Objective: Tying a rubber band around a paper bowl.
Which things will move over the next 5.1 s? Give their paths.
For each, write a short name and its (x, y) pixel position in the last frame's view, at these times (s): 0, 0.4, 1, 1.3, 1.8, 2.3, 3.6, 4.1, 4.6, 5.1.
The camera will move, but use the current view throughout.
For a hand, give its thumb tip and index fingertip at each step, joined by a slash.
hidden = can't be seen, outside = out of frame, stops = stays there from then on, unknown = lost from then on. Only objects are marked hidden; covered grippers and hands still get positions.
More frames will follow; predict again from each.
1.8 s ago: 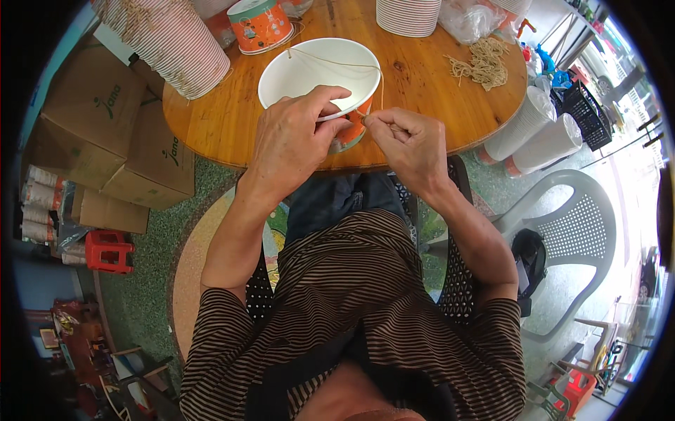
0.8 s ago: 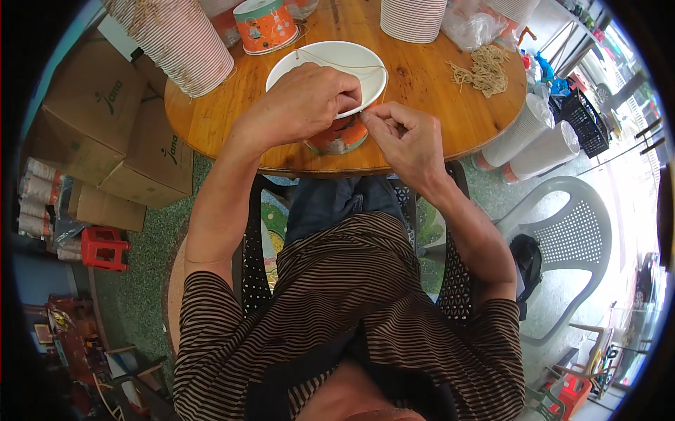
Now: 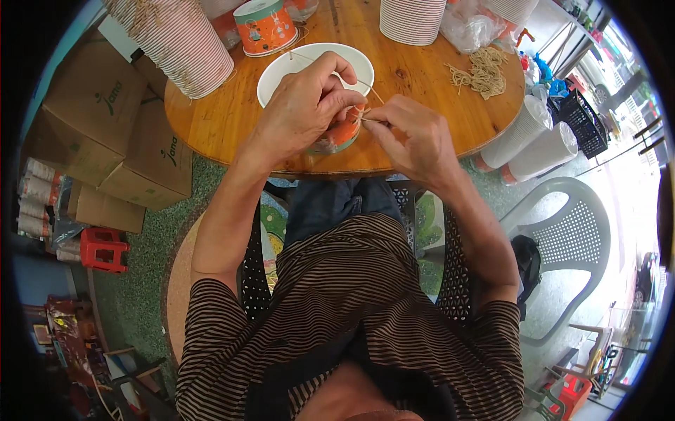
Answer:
orange paper bowl: (319, 93) (320, 93) (322, 92) (322, 91) (320, 92) (319, 95) (323, 85) (322, 82) (322, 81) (331, 83)
tan rubber band string: (367, 86) (362, 85) (364, 79) (361, 78) (360, 77) (363, 82) (350, 82) (350, 81) (351, 84) (354, 86)
left hand: (357, 91)/(350, 90) (359, 93)/(350, 100) (358, 98)/(351, 111) (358, 92)/(351, 107) (355, 91)/(348, 107) (352, 90)/(352, 92) (344, 111)/(348, 106) (346, 119)/(347, 112) stops
right hand: (374, 125)/(376, 118) (389, 121)/(387, 117) (381, 123)/(373, 109) (361, 121)/(366, 106) (355, 124)/(367, 106) (362, 119)/(363, 111) (360, 117)/(352, 102) (360, 123)/(354, 111) (358, 126)/(356, 119) (355, 131)/(360, 122)

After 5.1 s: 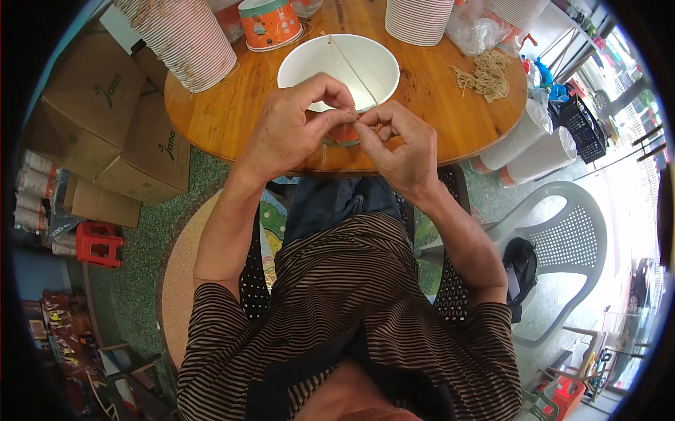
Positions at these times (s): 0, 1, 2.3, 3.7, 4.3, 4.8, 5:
orange paper bowl: (340, 80) (340, 81) (352, 83) (353, 78) (349, 71) (351, 79) (353, 82)
tan rubber band string: (363, 83) (362, 83) (379, 80) (387, 76) (387, 74) (392, 77) (401, 71)
left hand: (351, 117)/(350, 111) (352, 105)/(353, 107) (358, 102)/(358, 84) (361, 109)/(364, 87) (357, 103)/(365, 86) (350, 120)/(355, 112) (334, 112)/(347, 106)
right hand: (361, 129)/(367, 120) (367, 117)/(372, 105) (377, 123)/(377, 116) (402, 104)/(395, 105) (384, 126)/(380, 118) (399, 126)/(396, 121) (411, 119)/(407, 113)

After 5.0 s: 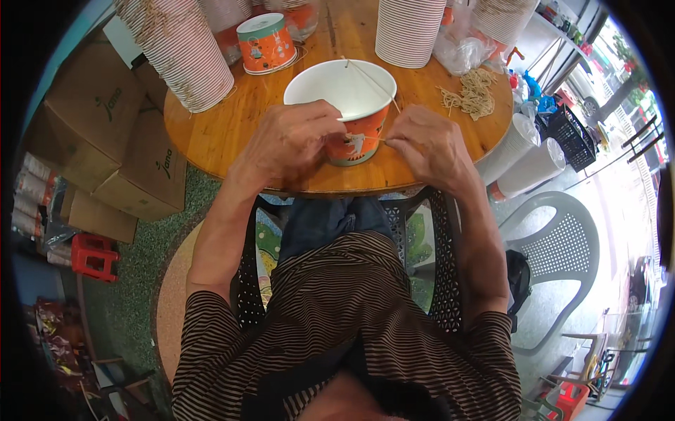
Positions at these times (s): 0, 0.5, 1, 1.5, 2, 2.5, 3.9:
orange paper bowl: (343, 107) (326, 100) (327, 107) (317, 110) (329, 115) (309, 122) (256, 30)
tan rubber band string: (387, 96) (364, 97) (368, 102) (366, 110) (367, 128) (336, 100) (284, 48)
left hand: (325, 136)/(338, 130) (341, 132)/(352, 98) (343, 136)/(355, 117) (334, 136)/(345, 129) (324, 137)/(329, 124) (284, 90)/(290, 76) (276, 123)/(267, 110)
right hand: (397, 141)/(393, 135) (366, 144)/(361, 137) (363, 143)/(364, 142) (374, 143)/(375, 145) (397, 120)/(401, 115) (379, 146)/(380, 120) (281, 3)/(284, 7)

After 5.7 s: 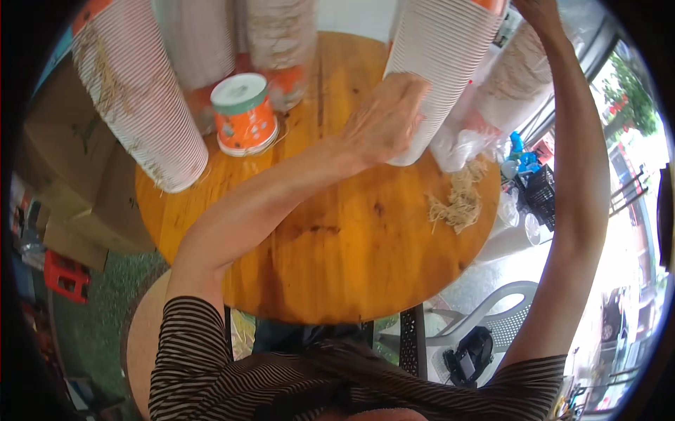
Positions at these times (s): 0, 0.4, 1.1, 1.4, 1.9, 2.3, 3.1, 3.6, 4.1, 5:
orange paper bowl: hidden outside (399, 68) (361, 124) (290, 243) (313, 245) (306, 246) stops
tan rubber band string: hidden hidden hidden hidden hidden hidden hidden (382, 270) (383, 271) (348, 323)
pile of tan rubber band strings: (460, 200) (460, 200) (460, 200) (460, 200) (460, 200) (460, 200) (460, 200) (435, 227) (442, 226) (458, 194)
left hand: (421, 116)/(430, 87) (469, 26)/(476, 6) (478, 22)/(476, 9) (496, 57)/(477, 3) (293, 259)/(302, 252) (294, 282)/(294, 270) (239, 260)/(224, 244) (372, 308)/(371, 282) (368, 279)/(360, 279) (274, 367)/(266, 366)

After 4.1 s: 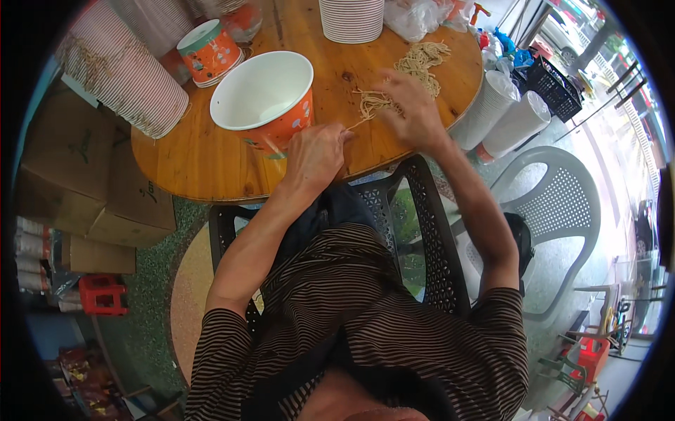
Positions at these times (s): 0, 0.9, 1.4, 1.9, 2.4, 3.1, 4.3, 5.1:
orange paper bowl: (266, 102) (266, 102) (266, 102) (266, 102) (274, 104) (257, 125) (264, 107) (260, 111)
tan rubber band string: (361, 122) (336, 183) (332, 191) (328, 199) (364, 171) (306, 186) (315, 189) (318, 190)
pile of tan rubber band strings: (413, 74) (439, 69) (431, 65) stops
left hand: (347, 133)/(340, 138) (266, 254)/(259, 257) (313, 217)/(310, 215) (296, 194)/(289, 184) (284, 111)/(280, 98) (252, 150)/(255, 138) (280, 158)/(268, 130) (273, 145)/(281, 139)
right hand: (386, 103)/(382, 85) (441, 56)/(444, 57) (321, 221)/(309, 188) (341, 176)/(340, 178) (368, 128)/(364, 133) (290, 144)/(290, 145) stops

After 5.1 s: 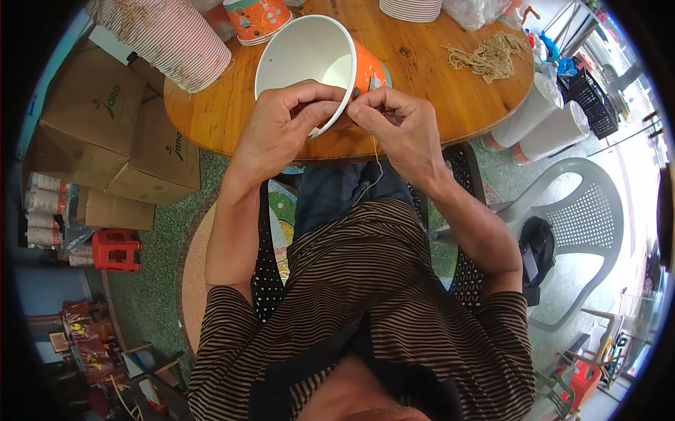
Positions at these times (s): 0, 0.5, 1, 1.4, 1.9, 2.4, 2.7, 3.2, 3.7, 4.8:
orange paper bowl: (320, 69) (308, 88) (317, 105) (329, 85) (346, 86) (345, 87) (345, 89) (344, 91) (341, 85) (335, 73)
tan rubber band string: (377, 158) (376, 153) (373, 156) (359, 151) (403, 130) (405, 116) (394, 114) (393, 95) (401, 69) (394, 107)
left hand: (335, 104)/(342, 100) (321, 86)/(326, 93) (337, 56)/(344, 64) (358, 20)/(363, 35) (369, 44)/(372, 43) (376, 72)/(375, 79) (369, 60)/(369, 66) (388, 87)/(386, 96) (379, 70)/(377, 75) (385, 99)/(396, 75)
right hand: (355, 108)/(353, 113) (368, 103)/(367, 63) (353, 105)/(368, 80) (338, 103)/(339, 128) (378, 80)/(387, 65) (403, 72)/(401, 80) (420, 110)/(426, 113) (413, 61)/(414, 61) (409, 92)/(404, 85) (397, 103)/(391, 110)

